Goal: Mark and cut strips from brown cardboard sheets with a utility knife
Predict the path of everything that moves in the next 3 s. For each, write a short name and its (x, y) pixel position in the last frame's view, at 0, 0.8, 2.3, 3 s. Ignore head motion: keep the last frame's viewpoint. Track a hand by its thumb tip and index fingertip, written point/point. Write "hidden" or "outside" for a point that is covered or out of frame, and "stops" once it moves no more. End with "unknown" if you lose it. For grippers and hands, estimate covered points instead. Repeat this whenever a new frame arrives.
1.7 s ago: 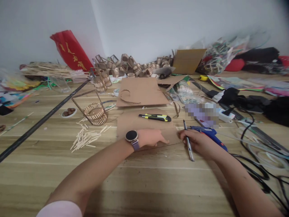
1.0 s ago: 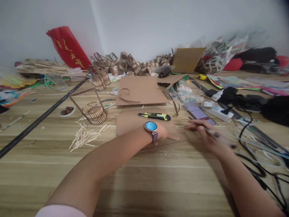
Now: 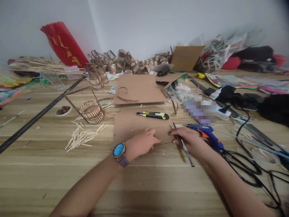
left hand: (153, 145)/(160, 143) (151, 143)/(161, 143) (133, 145)/(153, 145) (133, 144)/(153, 145)

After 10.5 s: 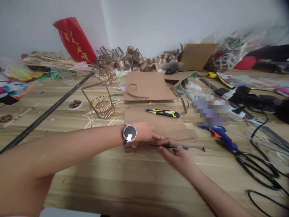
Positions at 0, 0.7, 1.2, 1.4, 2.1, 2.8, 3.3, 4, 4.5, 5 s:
black and clear pen: (178, 147) (177, 146) (193, 145) (172, 146) (213, 142) (186, 153) (186, 153) (153, 157) (145, 157) (142, 158)
brown cardboard strip: (168, 136) (168, 135) (167, 136) (167, 136) (167, 136) (163, 137) stops
left hand: (133, 144)/(149, 146) (137, 143)/(157, 144) (138, 143)/(152, 145) (137, 141)/(153, 146) (134, 142)/(143, 145) (131, 137)/(143, 145) (126, 138)/(141, 146) (127, 138)/(142, 144) (129, 136)/(141, 143) unknown
right hand: (160, 146)/(158, 146) (159, 145)/(157, 146) (172, 143)/(171, 145) (156, 145)/(154, 147) (193, 140)/(192, 141) (175, 141)/(169, 138) (175, 142)/(169, 138) (137, 154)/(135, 154) (131, 152)/(130, 153) (131, 152)/(129, 154)

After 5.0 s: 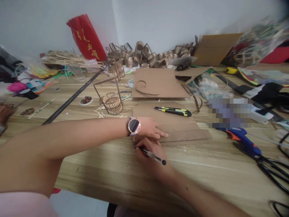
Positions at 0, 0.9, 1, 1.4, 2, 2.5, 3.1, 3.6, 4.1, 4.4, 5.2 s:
black and clear pen: (150, 154) (175, 163) (163, 158) (154, 152) (180, 148) (213, 139) (217, 137) (182, 164) (160, 155) (156, 154) (244, 143)
right hand: (140, 148)/(138, 149) (155, 153)/(152, 152) (147, 152)/(145, 152) (140, 147)/(140, 149) (162, 145)/(162, 147) (191, 132)/(187, 134) (182, 117)/(180, 115) (160, 154)/(155, 152) (145, 151)/(142, 149) (143, 150)/(142, 150) (215, 139)/(218, 145)

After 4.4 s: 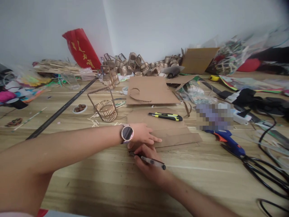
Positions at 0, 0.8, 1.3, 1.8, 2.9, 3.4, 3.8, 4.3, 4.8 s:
black and clear pen: (150, 161) (225, 145) (207, 143) (197, 139) (158, 118) (170, 118) stops
yellow and black utility knife: (165, 116) (165, 116) (165, 116) (165, 116) (162, 115) (185, 115) (207, 141) (214, 160) (210, 142)
brown cardboard sheet: (157, 125) (157, 125) (157, 125) (158, 127) (157, 124) (157, 124) (157, 124) (162, 132) (163, 135)
brown cardboard strip: (166, 141) (166, 141) (164, 142) (160, 148) (166, 145) (171, 145) (159, 144) (161, 156) (162, 156)
left hand: (132, 143)/(145, 148) (130, 143)/(145, 149) (130, 144)/(146, 147) (143, 150)/(146, 142) (161, 155)/(161, 148) (162, 150)/(162, 149) (131, 148)/(131, 148) (133, 158)/(133, 156) (149, 162)/(149, 152)
right hand: (138, 157)/(136, 157) (203, 142)/(207, 148) (195, 140)/(189, 135) (188, 132)/(183, 129) (163, 116)/(163, 113) (178, 112)/(177, 110) (197, 132)/(198, 133) (202, 149)/(201, 149) (195, 126)/(196, 132)

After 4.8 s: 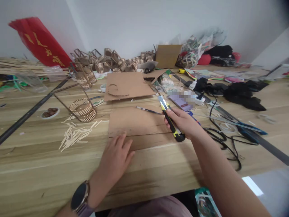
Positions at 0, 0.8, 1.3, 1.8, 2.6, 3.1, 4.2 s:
yellow and black utility knife: (171, 119) (162, 129) (160, 130) (164, 139) (147, 136) hidden (137, 134)
brown cardboard sheet: (138, 122) (132, 112) (126, 113) (126, 113) (135, 116) stops
brown cardboard strip: (141, 142) (140, 135) (130, 137) (130, 137) (136, 137) (136, 138) (133, 134)
left hand: (131, 150)/(130, 141) (141, 140)/(139, 131) unknown
right hand: (162, 110)/(165, 115) (154, 123)/(157, 125) (154, 124)/(156, 124) (149, 134)/(152, 139) (146, 139)/(145, 136) unknown

